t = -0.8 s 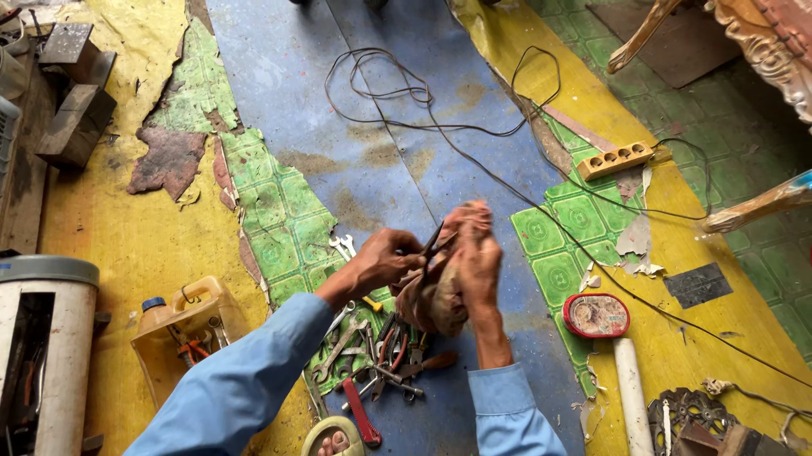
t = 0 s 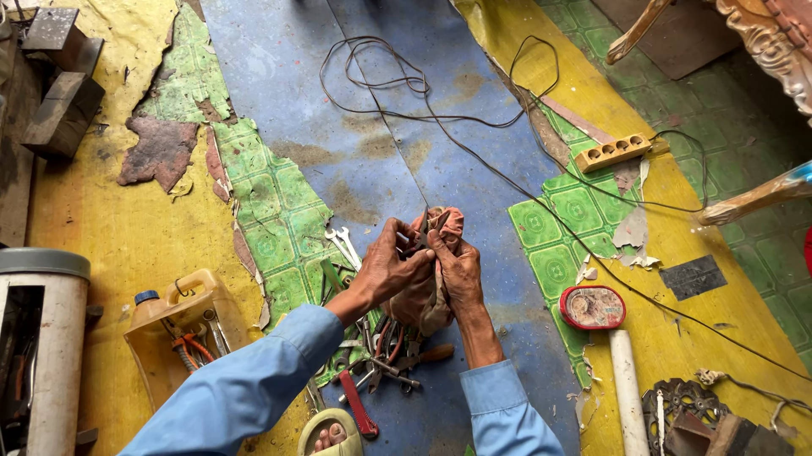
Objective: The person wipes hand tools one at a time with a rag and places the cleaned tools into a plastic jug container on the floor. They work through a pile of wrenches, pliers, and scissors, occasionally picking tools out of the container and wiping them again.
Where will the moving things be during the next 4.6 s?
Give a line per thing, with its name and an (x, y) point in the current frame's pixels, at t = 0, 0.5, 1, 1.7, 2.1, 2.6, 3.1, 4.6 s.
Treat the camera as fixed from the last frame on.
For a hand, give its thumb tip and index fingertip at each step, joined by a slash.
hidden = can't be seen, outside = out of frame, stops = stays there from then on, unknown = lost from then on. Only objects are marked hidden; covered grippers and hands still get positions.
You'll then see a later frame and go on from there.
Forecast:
reddish-brown rag: (426, 276) (431, 263) (445, 263) (440, 267) (433, 268) (434, 269) (431, 270) (468, 281)
dark needle-nose pliers: (421, 241) (413, 239) (415, 247) (403, 241) (407, 244) (409, 245) (406, 248) hidden
left hand: (431, 253)/(410, 238) (418, 249)/(412, 255) (417, 258)/(413, 263) (408, 247)/(402, 253) (410, 248)/(402, 255) (413, 252)/(407, 258) (413, 251)/(401, 259) (305, 335)/(299, 331)
right hand: (434, 236)/(431, 244) (444, 231)/(438, 243) (460, 228)/(451, 230) (450, 236)/(445, 227) (451, 234)/(443, 229) (456, 235)/(446, 230) (449, 234)/(445, 237) (498, 230)/(492, 230)

